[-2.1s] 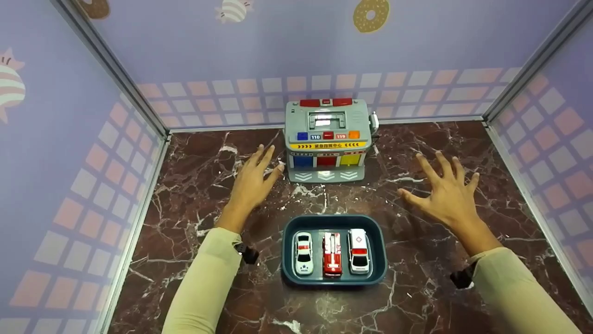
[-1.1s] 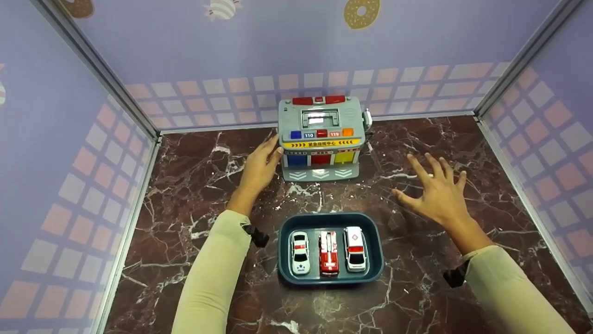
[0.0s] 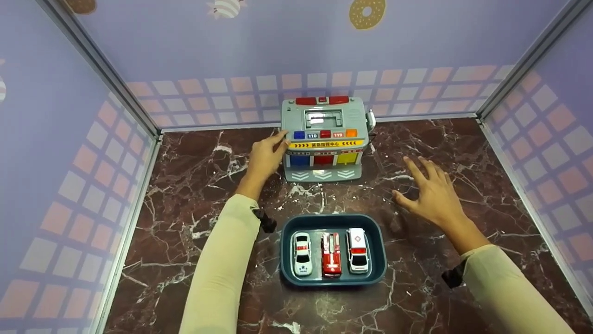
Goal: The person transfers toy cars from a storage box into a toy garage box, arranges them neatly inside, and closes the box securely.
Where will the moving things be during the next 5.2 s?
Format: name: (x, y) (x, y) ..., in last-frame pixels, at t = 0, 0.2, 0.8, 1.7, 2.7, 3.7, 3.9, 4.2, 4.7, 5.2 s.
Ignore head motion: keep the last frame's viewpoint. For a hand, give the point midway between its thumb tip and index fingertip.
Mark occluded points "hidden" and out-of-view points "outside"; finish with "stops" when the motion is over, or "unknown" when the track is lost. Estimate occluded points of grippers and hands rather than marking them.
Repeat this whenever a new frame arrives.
right hand: (396, 171) (392, 168) (376, 152) (353, 140) (350, 136) (351, 137) (352, 136) (351, 137) (350, 139) (353, 150)

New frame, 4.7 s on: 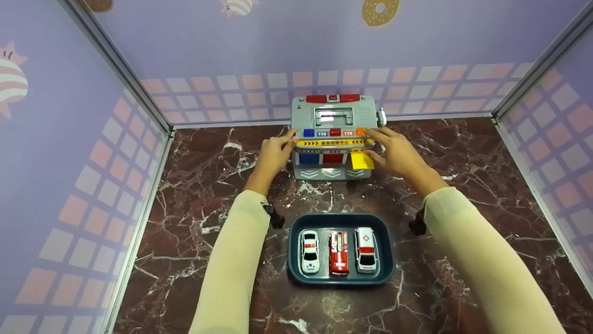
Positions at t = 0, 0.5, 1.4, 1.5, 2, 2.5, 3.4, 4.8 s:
right hand: (361, 138) (363, 149) (365, 176) (365, 180) (364, 205) (362, 226) (359, 242) (354, 248)

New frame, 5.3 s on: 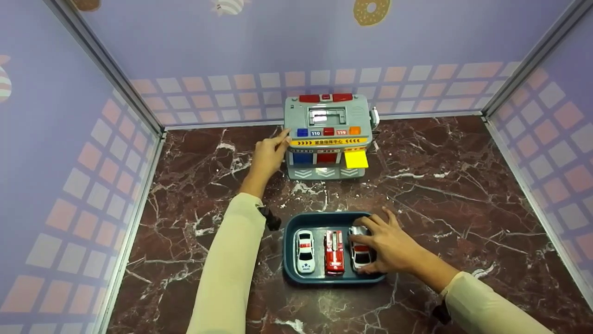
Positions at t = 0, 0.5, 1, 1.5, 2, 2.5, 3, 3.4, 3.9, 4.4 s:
white toy ambulance: (360, 249) (360, 248) (360, 245) (360, 242) (367, 229) (374, 210) (379, 199) (382, 192) (379, 191) (364, 187)
right hand: (349, 251) (348, 251) (349, 248) (348, 244) (353, 230) (362, 213) (368, 201) (370, 193) (368, 189) (353, 186)

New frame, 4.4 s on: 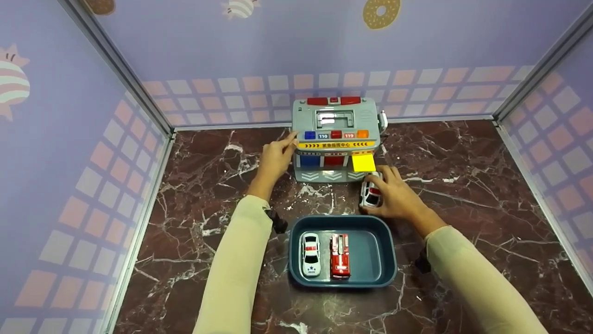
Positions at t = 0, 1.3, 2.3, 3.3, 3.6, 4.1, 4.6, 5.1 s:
white toy ambulance: (372, 191) (361, 189) (359, 186) (358, 182) (357, 181) (358, 179) (358, 178) (356, 175)
right hand: (360, 190) (350, 190) (352, 187) (355, 181) (355, 181) (356, 179) (357, 176) (357, 174)

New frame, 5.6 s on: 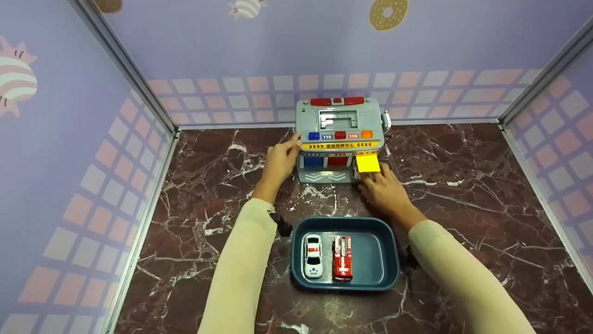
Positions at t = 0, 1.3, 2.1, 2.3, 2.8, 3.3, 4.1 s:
right hand: (357, 174) (353, 167) (360, 181) (365, 184) (375, 175) (369, 161) (361, 154)

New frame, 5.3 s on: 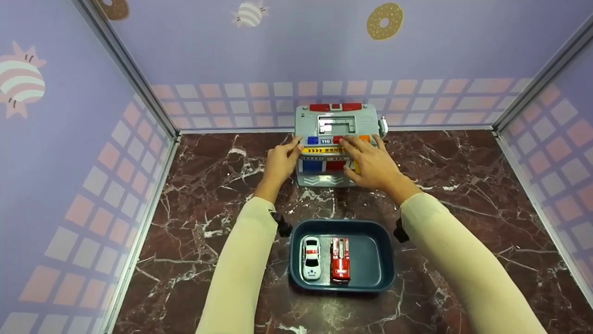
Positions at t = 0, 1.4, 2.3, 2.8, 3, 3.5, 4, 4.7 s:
right hand: (339, 150) (340, 152) (337, 157) (338, 176) (338, 185) (336, 206) (335, 226) (334, 251)

